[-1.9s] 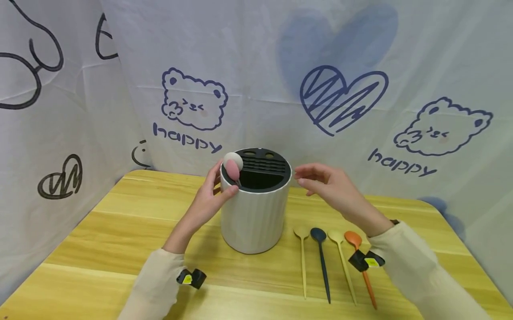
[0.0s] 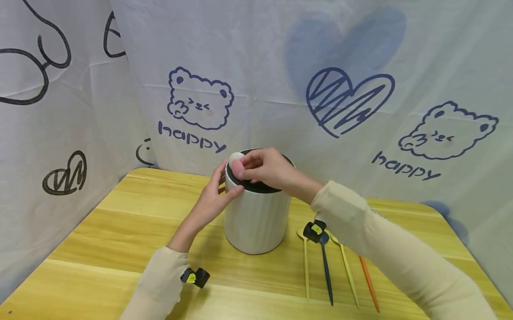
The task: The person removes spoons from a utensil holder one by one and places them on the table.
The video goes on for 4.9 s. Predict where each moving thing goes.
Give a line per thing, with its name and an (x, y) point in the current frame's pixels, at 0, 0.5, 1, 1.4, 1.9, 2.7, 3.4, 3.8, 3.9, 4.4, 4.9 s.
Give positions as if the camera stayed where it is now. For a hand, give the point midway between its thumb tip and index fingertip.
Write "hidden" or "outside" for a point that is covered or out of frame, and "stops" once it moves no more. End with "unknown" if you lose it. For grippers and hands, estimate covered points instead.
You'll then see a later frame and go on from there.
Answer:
pink plastic spoon: (238, 171) (239, 170) (246, 169) (254, 163) (262, 153) (276, 139) (295, 147) (299, 163) (299, 166) (301, 182) (302, 198)
right hand: (237, 171) (241, 166) (247, 158) (257, 148) (268, 134) (285, 111) (300, 119) (299, 136) (299, 139) (302, 155) (301, 169)

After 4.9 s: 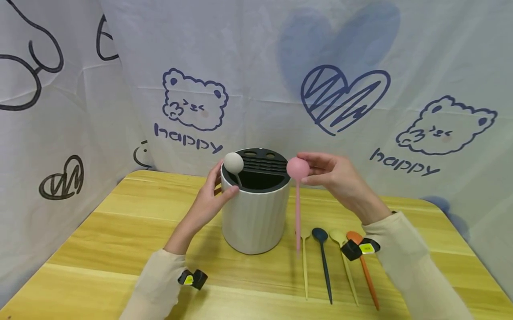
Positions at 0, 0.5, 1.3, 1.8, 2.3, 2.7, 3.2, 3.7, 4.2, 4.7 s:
pink plastic spoon: (298, 197) (300, 210) (323, 226) (335, 232) (352, 237) (360, 241) (369, 244) (374, 249) (379, 256) (382, 259)
right hand: (296, 169) (299, 180) (318, 198) (327, 202) (340, 209) (347, 212) (355, 215) (359, 219) (363, 225) (366, 229)

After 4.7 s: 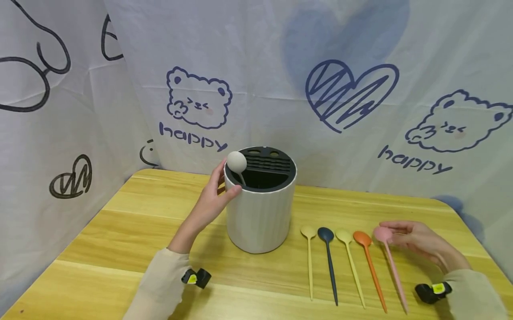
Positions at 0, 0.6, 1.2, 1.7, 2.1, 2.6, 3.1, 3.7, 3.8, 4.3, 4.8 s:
right hand: (374, 229) (371, 232) (371, 233) (372, 233) (373, 228) (367, 211) (343, 198) (310, 177) (305, 175) (280, 165) (258, 160)

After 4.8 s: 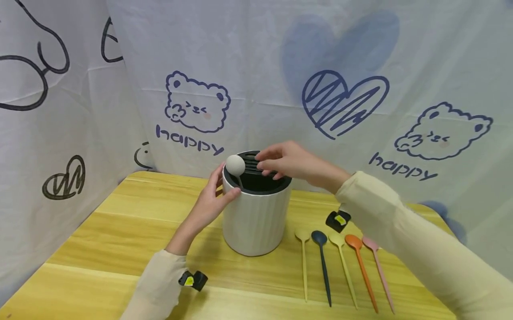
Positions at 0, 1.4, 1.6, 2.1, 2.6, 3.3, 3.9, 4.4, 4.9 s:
white plastic spoon: (236, 168) (237, 169) (238, 168) (243, 165) (255, 164) (264, 150) (279, 139) (292, 139) (298, 161)
right hand: (256, 162) (239, 164) (239, 161) (246, 154) (259, 151) (271, 131) (289, 113) (298, 109) (301, 136)

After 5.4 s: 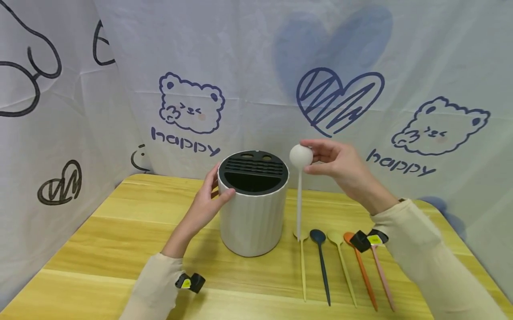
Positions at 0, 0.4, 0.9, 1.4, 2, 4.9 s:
white plastic spoon: (300, 184) (301, 199) (308, 212) (316, 226) (339, 232) hidden
right hand: (298, 158) (297, 171) (302, 185) (307, 196) (327, 203) unknown

